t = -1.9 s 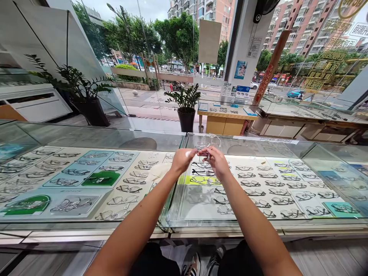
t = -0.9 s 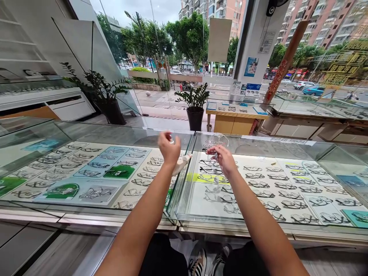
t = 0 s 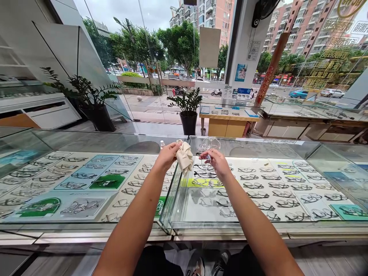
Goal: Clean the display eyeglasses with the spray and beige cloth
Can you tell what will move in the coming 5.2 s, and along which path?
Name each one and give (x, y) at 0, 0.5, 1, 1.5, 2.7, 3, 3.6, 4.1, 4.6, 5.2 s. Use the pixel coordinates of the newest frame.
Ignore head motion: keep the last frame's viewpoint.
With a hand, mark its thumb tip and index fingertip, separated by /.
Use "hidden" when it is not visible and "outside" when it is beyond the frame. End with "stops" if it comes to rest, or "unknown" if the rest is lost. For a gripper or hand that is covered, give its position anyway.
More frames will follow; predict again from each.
beige cleaning cloth: (185, 157) (194, 162) (200, 169) (203, 169) (204, 172) (203, 171) (203, 172) (203, 172) (204, 171) (201, 170)
left hand: (184, 143)/(182, 148) (194, 148)/(195, 154) (203, 154)/(204, 161) (206, 153)/(210, 157) (209, 156)/(210, 157) (207, 153)/(212, 156) (208, 155)/(208, 164) (208, 154)/(208, 155) stops

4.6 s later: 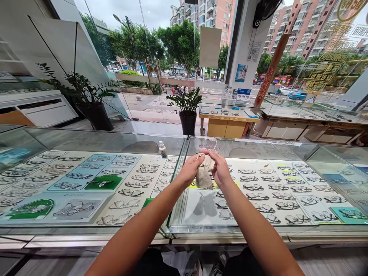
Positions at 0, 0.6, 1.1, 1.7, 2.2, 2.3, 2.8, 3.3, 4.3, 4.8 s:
beige cleaning cloth: (205, 173) (201, 173) (203, 174) (201, 175) (202, 174) (200, 175) (203, 174) (203, 172) (194, 163) (193, 163)
left hand: (208, 155)/(210, 158) (207, 155)/(210, 158) (206, 154)/(211, 156) (204, 153)/(210, 157) (205, 153)/(210, 157) (205, 155)/(211, 158) (205, 153)/(210, 156) (202, 150)/(206, 159) (194, 145)/(202, 145) (199, 151)/(197, 152)
right hand: (209, 152)/(205, 152) (209, 152)/(211, 155) (208, 153)/(210, 154) (208, 153)/(208, 154) (208, 153)/(208, 154) (209, 152)/(209, 154) (208, 152)/(208, 153) (209, 152)/(210, 153) (199, 159)/(198, 162) (200, 158)/(199, 161)

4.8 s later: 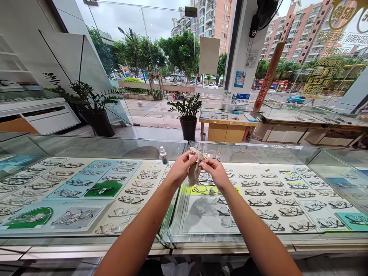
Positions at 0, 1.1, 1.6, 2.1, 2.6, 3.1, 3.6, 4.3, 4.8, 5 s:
left hand: (200, 156)/(198, 157) (194, 151)/(196, 158) (200, 155)/(196, 159) (197, 152)/(196, 159) (200, 154)/(201, 157) (200, 155)/(201, 157) (197, 153)/(201, 157) (200, 155)/(197, 158) (200, 155)/(198, 158) (192, 149)/(196, 160)
right hand: (201, 163)/(200, 166) (197, 167)/(195, 169) stops

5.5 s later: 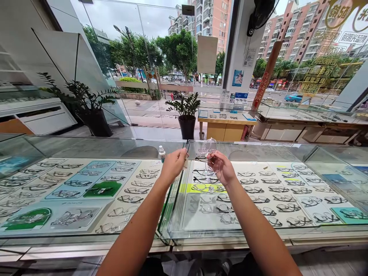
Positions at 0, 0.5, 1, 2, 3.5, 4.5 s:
clear-framed eyeglasses: (210, 152) (209, 150) (205, 156) (204, 127) (215, 121) (215, 121)
left hand: (186, 149)/(187, 159) (189, 160)/(187, 156) (204, 164)/(198, 147) (198, 133)/(186, 122) (209, 128)/(192, 112) (206, 128)/(192, 112)
right hand: (214, 154)/(214, 157) (214, 154)/(214, 158) (211, 159)/(212, 164) (211, 137)/(224, 125) (222, 129)/(233, 121) (222, 129)/(233, 121)

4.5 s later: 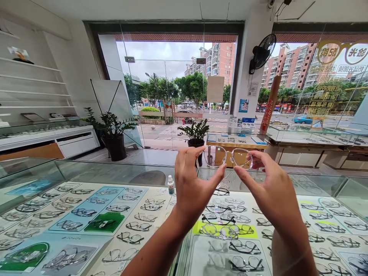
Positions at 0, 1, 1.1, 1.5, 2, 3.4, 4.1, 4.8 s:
clear-framed eyeglasses: (229, 157) (222, 151) (220, 150) (216, 149) (217, 148) (220, 149) stops
left hand: (221, 164)/(207, 150) (215, 159)/(202, 146) (213, 157)/(200, 145) (209, 157)/(197, 144) (209, 158)/(197, 145) (214, 158)/(200, 144) stops
right hand: (236, 167)/(247, 155) (235, 162)/(242, 149) (234, 162)/(241, 148) (230, 160)/(238, 144) (231, 159)/(241, 142) (235, 159)/(242, 145) stops

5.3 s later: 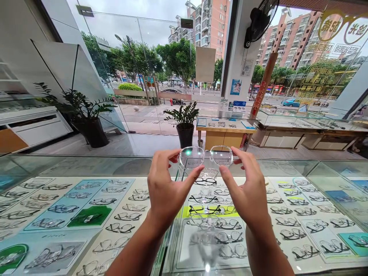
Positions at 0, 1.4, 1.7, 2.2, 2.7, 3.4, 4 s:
clear-framed eyeglasses: (207, 156) (204, 151) (208, 157) (212, 160) (210, 159) (210, 167) (204, 171)
left hand: (202, 165)/(183, 153) (197, 163)/(180, 147) (198, 166)/(179, 148) (202, 168)/(186, 150) (200, 167)/(188, 147) (204, 175)/(201, 153) (201, 179)/(198, 154)
right hand: (223, 167)/(230, 150) (230, 165)/(234, 147) (240, 158)/(234, 150) (242, 159)/(231, 153) (237, 158)/(231, 151) (215, 168)/(212, 170) (212, 174)/(211, 177)

